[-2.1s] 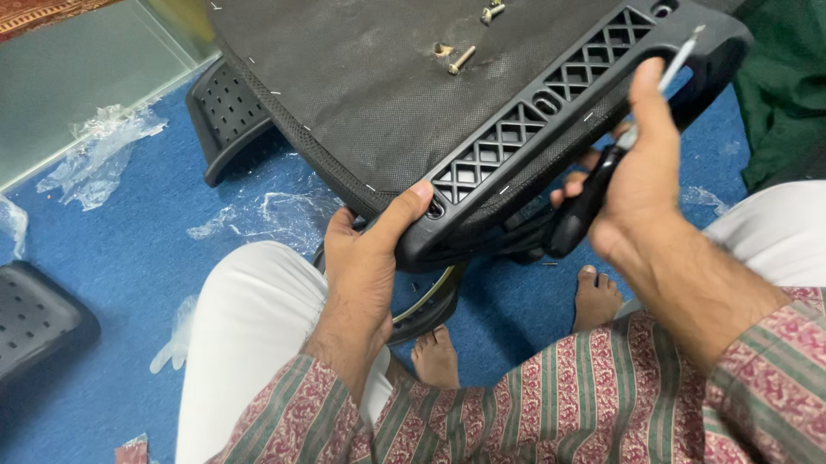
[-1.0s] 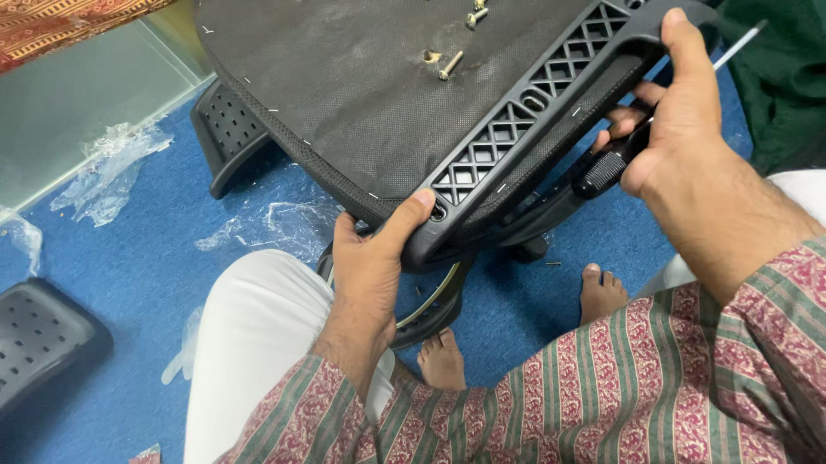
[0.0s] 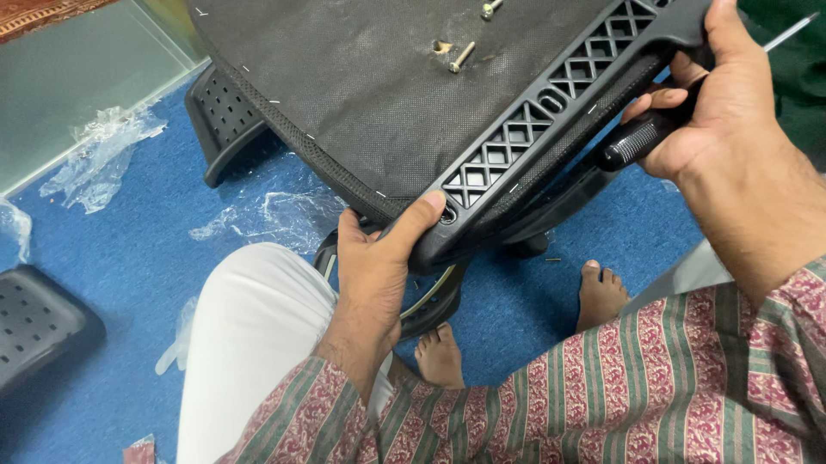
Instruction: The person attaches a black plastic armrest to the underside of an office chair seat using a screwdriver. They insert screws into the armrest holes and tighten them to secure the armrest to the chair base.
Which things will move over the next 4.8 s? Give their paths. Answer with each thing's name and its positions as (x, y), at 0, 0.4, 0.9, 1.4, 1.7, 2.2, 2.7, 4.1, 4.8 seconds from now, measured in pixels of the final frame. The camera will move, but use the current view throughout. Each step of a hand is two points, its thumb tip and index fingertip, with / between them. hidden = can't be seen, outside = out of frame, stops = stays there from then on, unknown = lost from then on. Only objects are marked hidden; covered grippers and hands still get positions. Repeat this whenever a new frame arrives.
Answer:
black plastic armrest: (567, 121) (570, 124) (566, 125) (568, 120) (577, 112) (589, 109) (589, 108) (571, 112) (573, 113)
black-handled screwdriver: (679, 112) (681, 113) (678, 114) (652, 132) (613, 165) (616, 164) (616, 161) (662, 121) (641, 137)
left hand: (433, 202)/(390, 199) (435, 199)/(393, 195) (431, 200)/(388, 195) (429, 197)/(386, 196) (429, 182)/(388, 187) (452, 176)/(388, 190) (455, 180)/(393, 187) (422, 184)/(392, 187) (427, 180)/(393, 188)
right hand: outside/(677, 50) outside/(693, 46) (722, 2)/(693, 50) (707, 2)/(640, 78) (606, 59)/(595, 110) (611, 58)/(600, 107) (615, 54)/(600, 107) outside/(639, 46) (691, 14)/(631, 61)

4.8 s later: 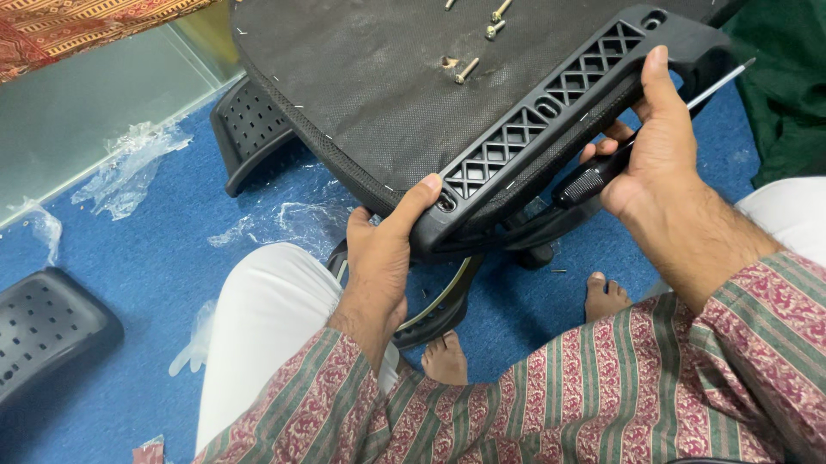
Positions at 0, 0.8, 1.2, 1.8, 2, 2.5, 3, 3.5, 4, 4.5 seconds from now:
black plastic armrest: (561, 130) (560, 134) (561, 133) (551, 128) (560, 131) (566, 124) (567, 111) (566, 105) (574, 123) (565, 126)
black-handled screwdriver: (625, 153) (618, 160) (608, 166) (616, 110) outside outside outside stops
left hand: (428, 184)/(397, 194) (425, 187)/(400, 193) (425, 188)/(389, 200) (414, 181)/(401, 179) (423, 178)/(419, 177) (429, 179)/(399, 183) (427, 168)/(411, 178) (419, 176)/(409, 176) (421, 179)/(398, 173) (423, 178)/(384, 180)
right hand: (665, 47)/(615, 86) (657, 54)/(610, 105) (627, 67)/(606, 121) (606, 41)/(598, 70) outside outside (515, 182)/(517, 168) (494, 175)/(500, 171) (510, 164)/(502, 120) (494, 205)/(459, 142)

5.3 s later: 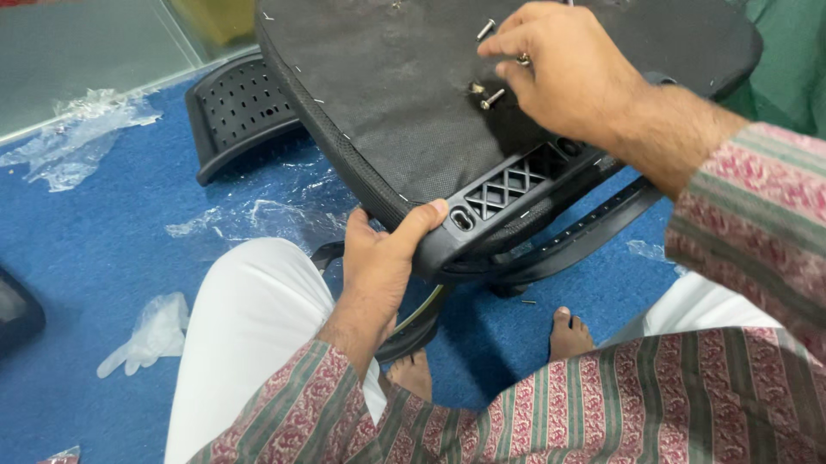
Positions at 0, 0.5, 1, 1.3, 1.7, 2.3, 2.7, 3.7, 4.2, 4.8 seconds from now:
short silver screw: (485, 30) (481, 43) (486, 172) (484, 208) (495, 150) (519, 123) stops
long silver screw: (492, 99) (492, 99) (492, 99) (492, 99) (492, 99) (496, 96) (499, 117) (504, 129) (501, 100) (502, 100)
right hand: (503, 67)/(490, 54) (492, 52)/(490, 38) (498, 178)/(498, 156) (492, 206)/(489, 178) (500, 134)/(504, 115) (495, 105)/(487, 90) (507, 111)/(501, 99) (510, 132)/(509, 116) (512, 110)/(504, 89) (544, 74)/(540, 54)

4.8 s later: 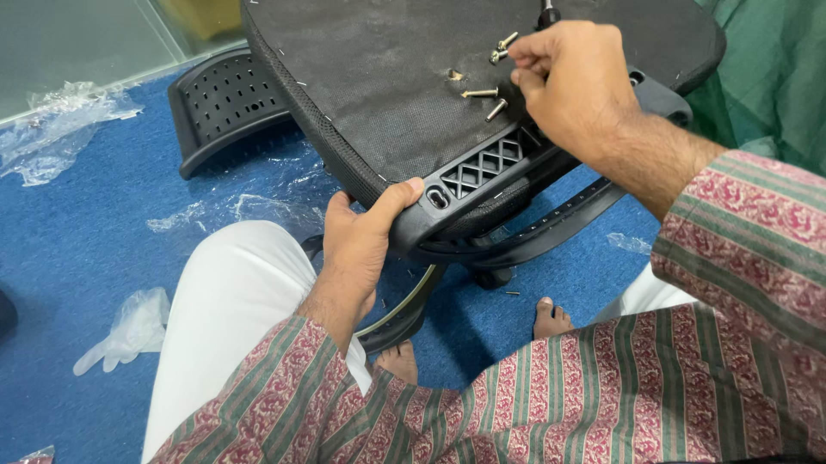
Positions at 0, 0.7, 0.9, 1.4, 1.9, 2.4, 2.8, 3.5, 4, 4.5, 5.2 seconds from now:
long silver screw: (480, 93) (480, 93) (480, 93) (480, 93) (480, 93) (475, 95) (480, 85) (429, 192) stops
small silver screw with washer: (499, 55) (493, 82) stops
right hand: (516, 70)/(512, 51) (532, 76)/(537, 62) (520, 83)/(519, 71) (506, 92)/(504, 82) (494, 119)/(506, 106) (496, 99)/(500, 88) (495, 87)/(498, 91) (436, 198)/(431, 174) (435, 201)/(423, 171) (430, 207)/(426, 181) (434, 206)/(423, 172)

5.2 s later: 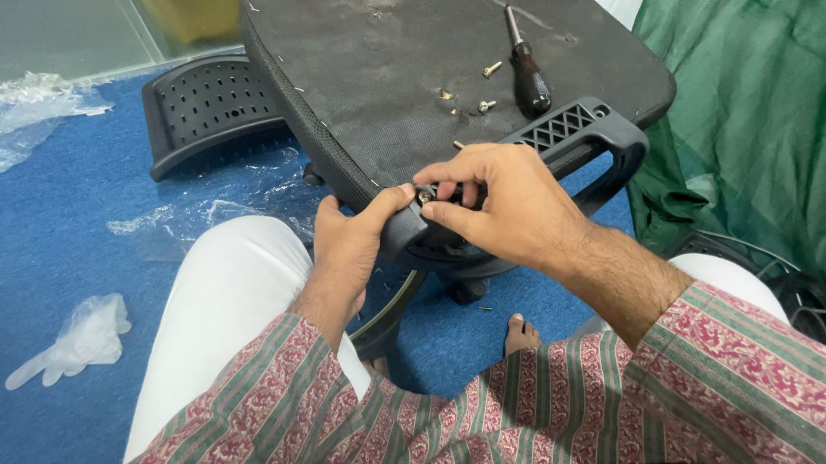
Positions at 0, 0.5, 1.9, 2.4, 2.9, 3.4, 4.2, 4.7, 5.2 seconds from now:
right hand: (429, 213)/(421, 180) (428, 215)/(413, 183) (429, 220)/(438, 190) (427, 210)/(414, 189) (429, 215)/(443, 195) (432, 211)/(418, 186) (431, 212)/(432, 194) (429, 214)/(445, 193) (427, 208)/(422, 192)

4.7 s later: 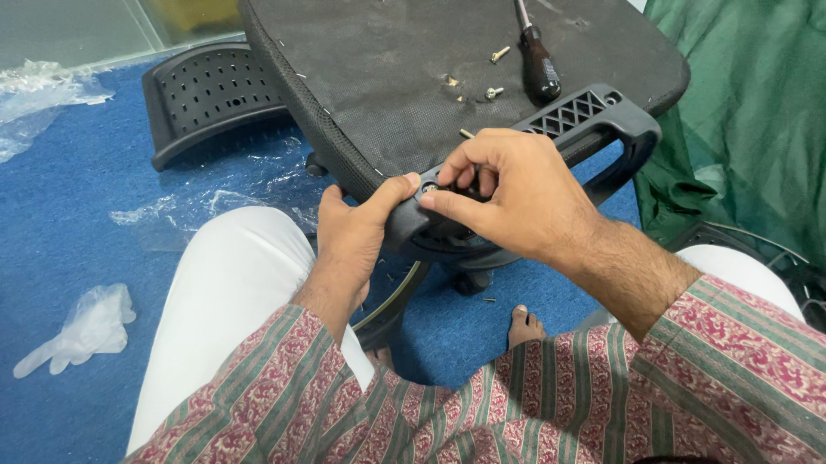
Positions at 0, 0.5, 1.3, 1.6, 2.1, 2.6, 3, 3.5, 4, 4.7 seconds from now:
right hand: (433, 206)/(449, 184) (431, 200)/(425, 184) (434, 202)/(430, 182) (428, 206)/(432, 184) (429, 201)/(435, 187) (429, 195)/(457, 193) (430, 184)/(458, 184) (438, 206)/(440, 184) (435, 202)/(434, 191) (442, 201)/(443, 186)

